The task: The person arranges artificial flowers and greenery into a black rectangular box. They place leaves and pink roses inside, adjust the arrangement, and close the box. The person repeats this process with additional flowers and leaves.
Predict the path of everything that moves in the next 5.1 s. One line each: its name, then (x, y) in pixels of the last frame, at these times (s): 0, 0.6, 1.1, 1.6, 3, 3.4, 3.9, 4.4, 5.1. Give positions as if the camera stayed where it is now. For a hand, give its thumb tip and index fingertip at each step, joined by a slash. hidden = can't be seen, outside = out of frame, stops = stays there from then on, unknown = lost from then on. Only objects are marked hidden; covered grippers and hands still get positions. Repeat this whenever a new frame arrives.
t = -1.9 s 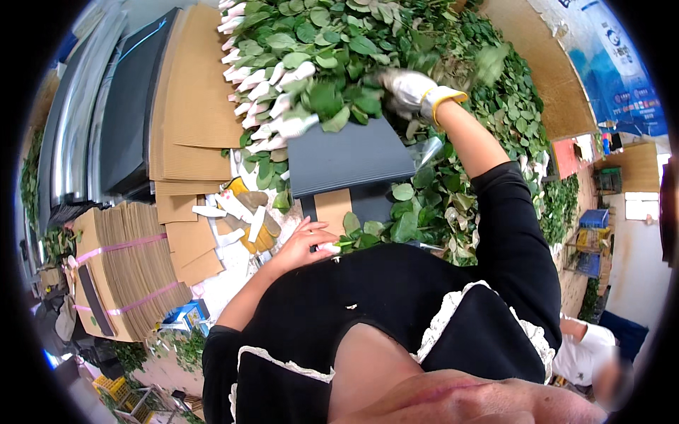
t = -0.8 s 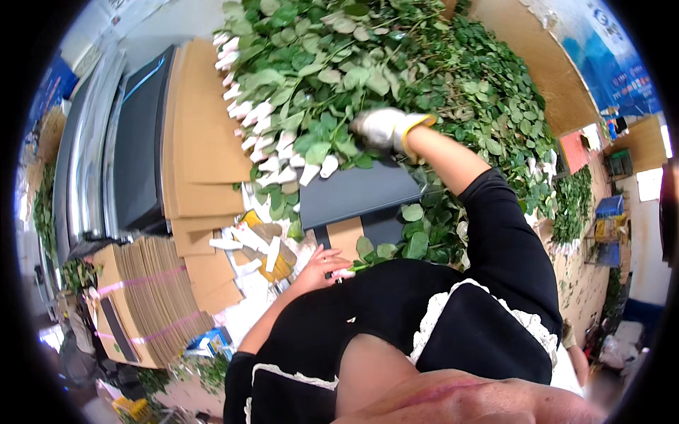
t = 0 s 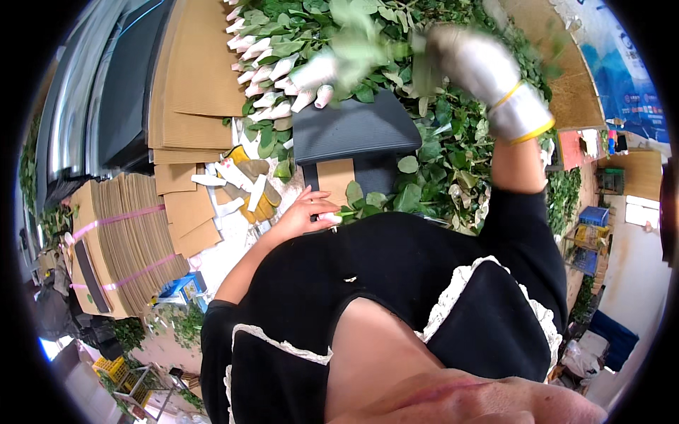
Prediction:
bunch of pink roses: hidden hidden hidden hidden (307, 62) (309, 114) (310, 67) (406, 41) (294, 171)
rose with white net sleeve: (316, 71) (348, 114) (341, 104) stops
left hand: (331, 225)/(336, 211) (330, 227)/(337, 214) (331, 224)/(338, 209) (333, 226)/(340, 210) (292, 88)/(301, 70) (290, 114)/(299, 101) (291, 74)/(297, 63) (297, 60)/(319, 44) (226, 257)/(238, 254)
right hand: (430, 54)/(425, 50) (309, 89)/(304, 90) (341, 70)/(313, 63) outside (328, 65)/(317, 46) (342, 122)/(333, 106) (334, 67)/(326, 48) (415, 46)/(408, 15) (315, 122)/(273, 96)

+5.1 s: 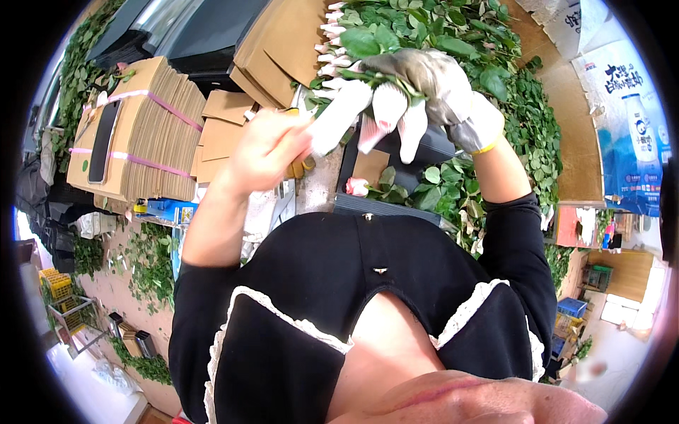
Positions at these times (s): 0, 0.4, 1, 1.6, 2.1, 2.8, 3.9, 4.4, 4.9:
bunch of pink roses: (382, 106) (364, 87) (344, 90) (343, 86) (563, 103) (374, 187) (361, 170) (371, 171) (364, 167)
left hand: (309, 134)/(303, 152) (350, 139)/(340, 126) (308, 125)/(289, 115) (281, 185)/(262, 180) (298, 190)/(276, 186) (356, 207)/(361, 197) (362, 189)/(364, 168) (360, 183)/(368, 168) (360, 178)/(364, 164)
right hand: (396, 91)/(381, 59) (371, 95)/(361, 46) (364, 79)/(351, 58) (365, 73)/(351, 53) (514, 90)/(502, 59) (390, 188)/(390, 179) (393, 166)/(385, 155) (406, 174)/(397, 156) (400, 174)/(392, 164)

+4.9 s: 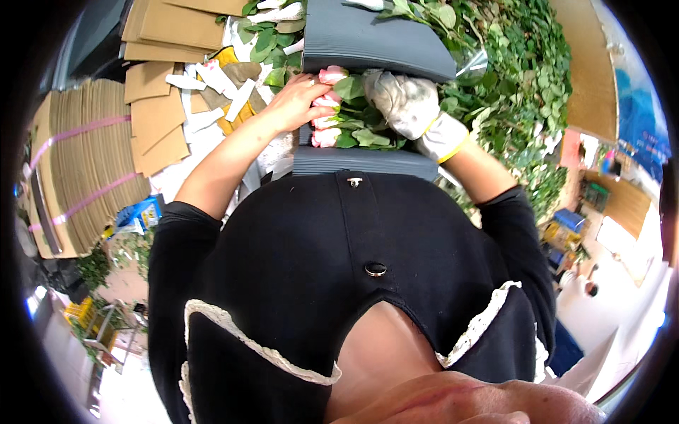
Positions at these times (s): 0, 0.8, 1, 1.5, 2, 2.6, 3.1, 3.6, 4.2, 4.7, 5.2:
bunch of pink roses: (331, 101) (336, 115) (333, 117) (330, 110) (332, 108) (328, 112) (327, 114) (326, 112) (330, 112) (335, 110) (334, 108)
left hand: (329, 112)/(332, 93) (317, 110)/(330, 89) (317, 112)/(331, 89) (327, 111)/(336, 82) (332, 118)/(338, 99) (327, 118)/(338, 96) (326, 117)/(335, 92) (324, 139)/(330, 106) (331, 131)/(333, 104) stops
right hand: (380, 107)/(367, 96) (413, 118)/(406, 100) (395, 137)/(386, 124) (526, 118)/(519, 95) (367, 90)/(351, 76) (369, 95)/(353, 80) (354, 107)/(358, 100) (348, 94)/(339, 83) (359, 113)/(360, 105) (347, 145)/(358, 140) (347, 128)/(349, 125)

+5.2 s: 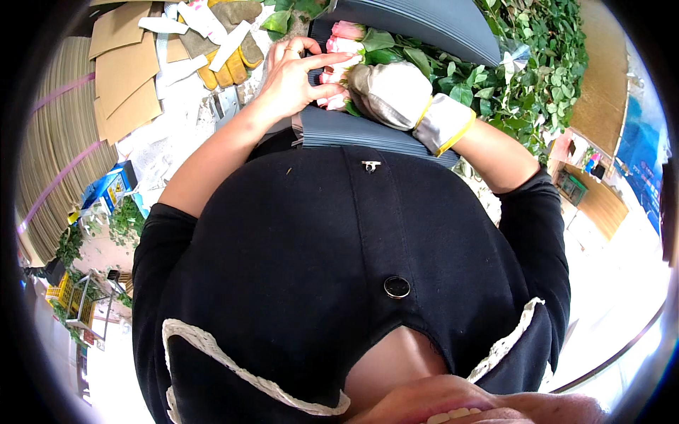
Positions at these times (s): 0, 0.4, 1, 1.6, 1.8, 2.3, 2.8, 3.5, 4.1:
black wrapping sheet: hidden hidden hidden hidden hidden (407, 133) (382, 103) (361, 108) (385, 99)
left hand: (335, 89)/(346, 59) (338, 92)/(344, 60) (336, 91)/(351, 63) (331, 90)/(341, 58) (332, 90)/(340, 55) (307, 71)/(321, 48) (278, 106)/(292, 90) (317, 103)/(317, 93) (295, 107)/(309, 94)
right hand: (356, 89)/(359, 85) (370, 104)/(372, 99) (373, 49)/(366, 31) (496, 34)/(504, 17) (514, 22)/(504, 18) (428, 81)/(424, 70) (342, 84)/(318, 54) (173, 108)/(155, 89) (440, 75)/(436, 55)

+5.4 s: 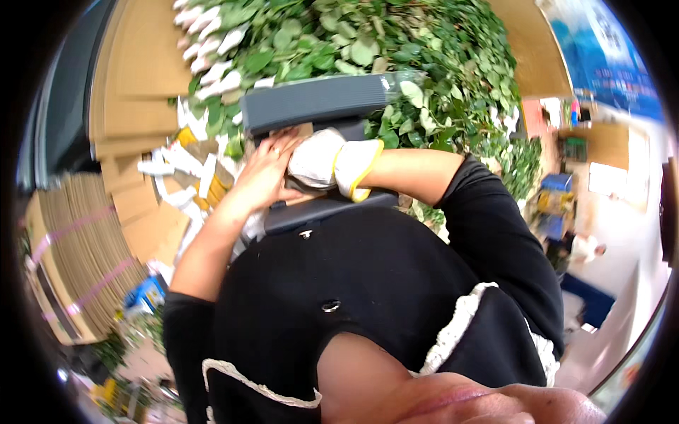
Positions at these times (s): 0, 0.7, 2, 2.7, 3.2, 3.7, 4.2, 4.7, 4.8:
rose with white net sleeve: hidden (284, 74) (314, 204) (306, 168) (293, 183) (281, 197) (283, 191) (286, 195) (287, 201)
rose with white net sleeve: hidden hidden hidden hidden hidden (156, 117) (294, 137) (294, 179) (292, 184)
left hand: (297, 191)/(300, 135) (285, 191)/(291, 184) (282, 178)/(315, 174) (295, 181)/(304, 164) (284, 214)/(298, 193) (278, 202)/(291, 183) (280, 197)/(293, 183) (285, 205)/(294, 175) (287, 203)/(295, 173)
right hand: (299, 172)/(301, 161) (369, 68)/(370, 62) (410, 171)/(398, 149) (406, 166)/(402, 153) outside outside (401, 146)/(399, 143) outside outside

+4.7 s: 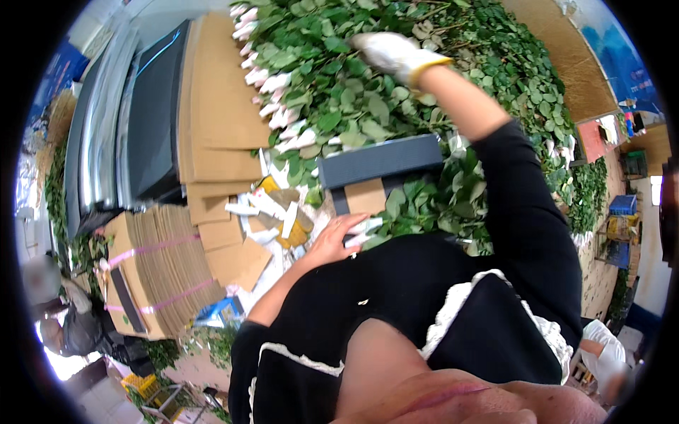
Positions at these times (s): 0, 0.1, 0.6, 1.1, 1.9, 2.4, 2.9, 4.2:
rose with white net sleeve: (358, 240) (358, 245) (353, 239) (353, 236) (350, 234) (345, 226) (345, 226) hidden
rose with white net sleeve: (365, 226) (363, 230) (355, 223) (352, 223) (349, 221) (348, 215) (351, 215) hidden
rose with white net sleeve: hidden hidden (281, 178) (351, 204) (356, 214) (356, 206) (359, 205) (341, 213)
rose with white net sleeve: hidden hidden hidden hidden hidden (262, 41) hidden (350, 200)
left hand: (357, 248)/(364, 222) (359, 246)/(365, 221) (351, 245)/(354, 212) (353, 240)/(355, 216) (355, 240)/(358, 228) (354, 230)/(350, 204) (352, 230)/(350, 202) (351, 222)/(343, 189)
right hand: (360, 54)/(352, 48) (358, 53)/(352, 48) (375, 37)/(357, 17) (451, 200)/(450, 198) (326, 59)/(325, 56) (346, 17)/(335, 14) outside (369, 81)/(376, 82)

